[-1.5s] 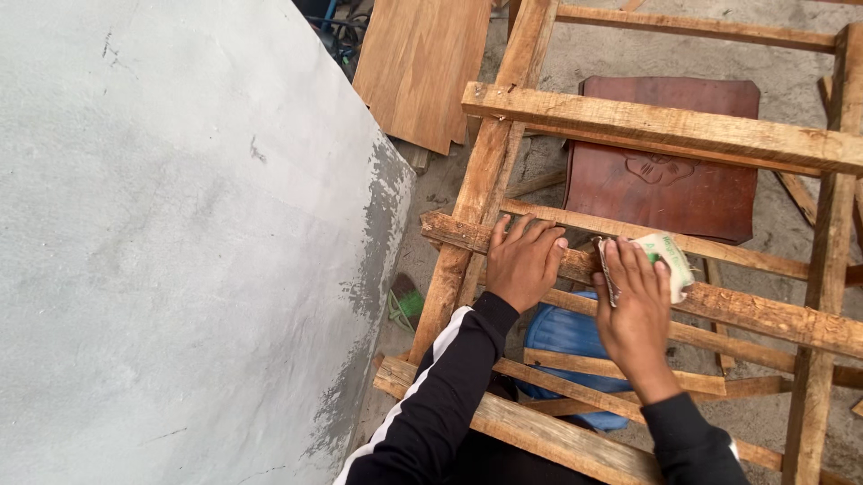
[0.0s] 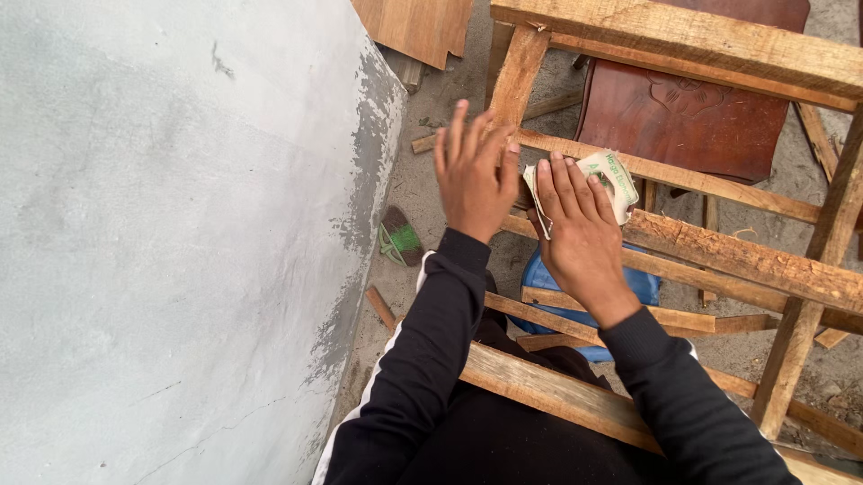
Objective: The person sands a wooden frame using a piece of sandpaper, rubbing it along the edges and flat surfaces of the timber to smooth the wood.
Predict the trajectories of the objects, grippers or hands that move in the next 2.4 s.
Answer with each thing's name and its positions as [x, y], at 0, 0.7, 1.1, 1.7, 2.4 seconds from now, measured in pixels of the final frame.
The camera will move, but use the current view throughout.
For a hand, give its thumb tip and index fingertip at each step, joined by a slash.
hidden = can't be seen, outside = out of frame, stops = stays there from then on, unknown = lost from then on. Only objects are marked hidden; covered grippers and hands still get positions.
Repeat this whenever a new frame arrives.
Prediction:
folded white and green sandpaper: [583, 193] [595, 200] [547, 189] [598, 203] [707, 226]
left hand: [510, 144]/[510, 129] [477, 131]/[477, 112] [475, 135]/[473, 110] [466, 131]/[481, 110] [490, 136]/[481, 117]
right hand: [535, 214]/[544, 168] [579, 239]/[551, 189] [534, 225]/[520, 173] [566, 246]/[562, 188] [675, 259]/[676, 208]

